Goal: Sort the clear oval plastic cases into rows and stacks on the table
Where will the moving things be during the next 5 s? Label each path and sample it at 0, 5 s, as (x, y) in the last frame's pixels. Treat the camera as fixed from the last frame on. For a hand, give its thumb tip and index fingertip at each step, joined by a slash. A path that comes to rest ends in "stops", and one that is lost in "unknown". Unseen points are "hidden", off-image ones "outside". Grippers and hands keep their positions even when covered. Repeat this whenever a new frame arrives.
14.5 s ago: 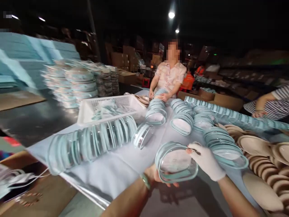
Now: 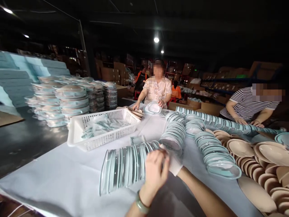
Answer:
left hand: (169, 159)/(170, 159) (173, 176)/(175, 187)

